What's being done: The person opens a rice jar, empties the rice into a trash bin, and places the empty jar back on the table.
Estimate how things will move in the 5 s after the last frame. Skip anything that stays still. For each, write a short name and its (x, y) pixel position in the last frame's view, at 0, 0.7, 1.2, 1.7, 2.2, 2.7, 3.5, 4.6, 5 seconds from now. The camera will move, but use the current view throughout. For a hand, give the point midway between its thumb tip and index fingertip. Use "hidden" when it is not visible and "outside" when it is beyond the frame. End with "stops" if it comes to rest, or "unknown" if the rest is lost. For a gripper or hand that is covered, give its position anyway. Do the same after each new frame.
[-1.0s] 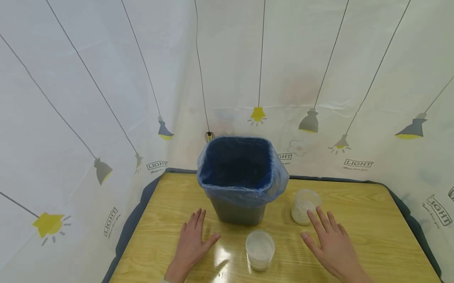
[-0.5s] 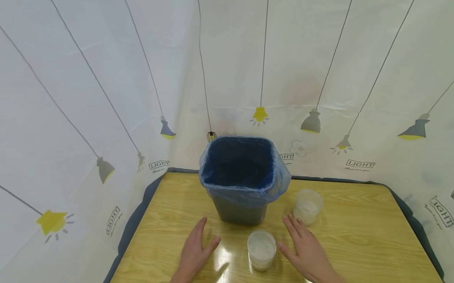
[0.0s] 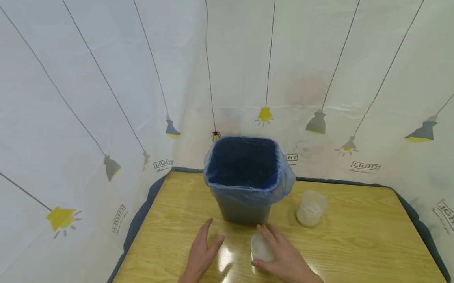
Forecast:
clear plastic rice jar: (262, 250) (270, 246) (278, 237) (284, 234) (288, 229) (287, 229) (284, 233) (283, 236) (282, 238)
clear plastic jar lid: (263, 244) (275, 236) (291, 228) (298, 226) (299, 224) (298, 224) (293, 226) (293, 228) (292, 231)
left hand: (218, 222) (228, 222) (258, 228) (279, 234) (287, 231) (288, 223) (282, 228) (284, 231) (285, 233)
right hand: (255, 237) (264, 229) (281, 218) (287, 216) (290, 213) (289, 214) (288, 212) (286, 216) (285, 219)

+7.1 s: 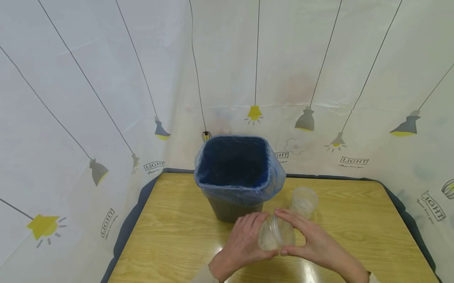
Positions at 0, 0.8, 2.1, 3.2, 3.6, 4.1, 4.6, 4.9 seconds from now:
right hand: (275, 227) (280, 211) (275, 229) (275, 217) (275, 222) (277, 213) (274, 214) (274, 217)

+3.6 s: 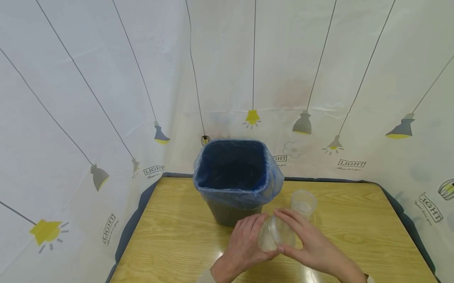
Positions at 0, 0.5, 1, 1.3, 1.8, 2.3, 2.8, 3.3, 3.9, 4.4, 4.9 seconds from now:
clear plastic rice jar: (270, 235) (270, 234) (270, 233) (269, 234) (270, 236) (269, 235) (269, 234) (267, 235) (260, 235) (260, 235) (256, 233)
clear plastic jar lid: (283, 231) (283, 230) (282, 228) (283, 230) (283, 233) (283, 233) (282, 230) (283, 229) (292, 224) (287, 249) (285, 254)
left hand: (272, 228) (271, 228) (270, 227) (270, 228) (271, 230) (271, 230) (268, 229) (269, 230) (260, 228) stops
right hand: (273, 224) (276, 216) (273, 216) (273, 219) (272, 228) (274, 222) (271, 221) (276, 221) (285, 219) (277, 240) (278, 248)

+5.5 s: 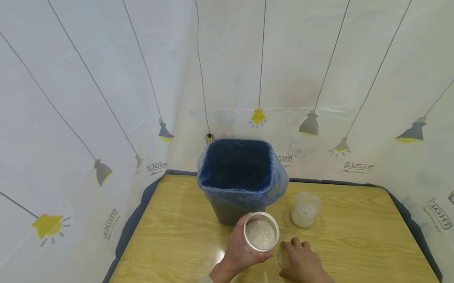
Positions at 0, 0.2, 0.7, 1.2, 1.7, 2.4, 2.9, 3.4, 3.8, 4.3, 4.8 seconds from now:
clear plastic rice jar: (260, 234) (260, 234) (258, 235) (251, 228) (236, 211) (206, 182) (200, 168) (201, 164) (201, 163) stops
left hand: (261, 229) (260, 230) (259, 230) (252, 223) (238, 205) (208, 180) (201, 168) (201, 164) (202, 161) (204, 159) (206, 160)
right hand: (280, 253) (279, 252) (285, 229) (284, 177) (270, 166) stops

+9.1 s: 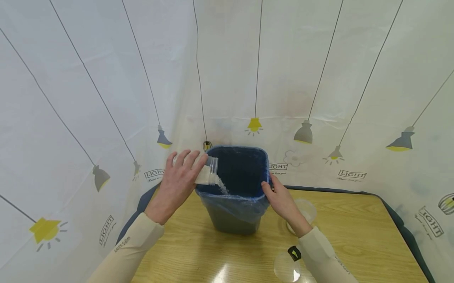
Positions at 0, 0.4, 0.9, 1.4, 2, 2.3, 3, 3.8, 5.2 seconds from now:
left hand: (203, 168) (203, 168) (204, 167) (204, 166) (204, 167) (204, 165) (204, 165) (203, 158) (200, 158)

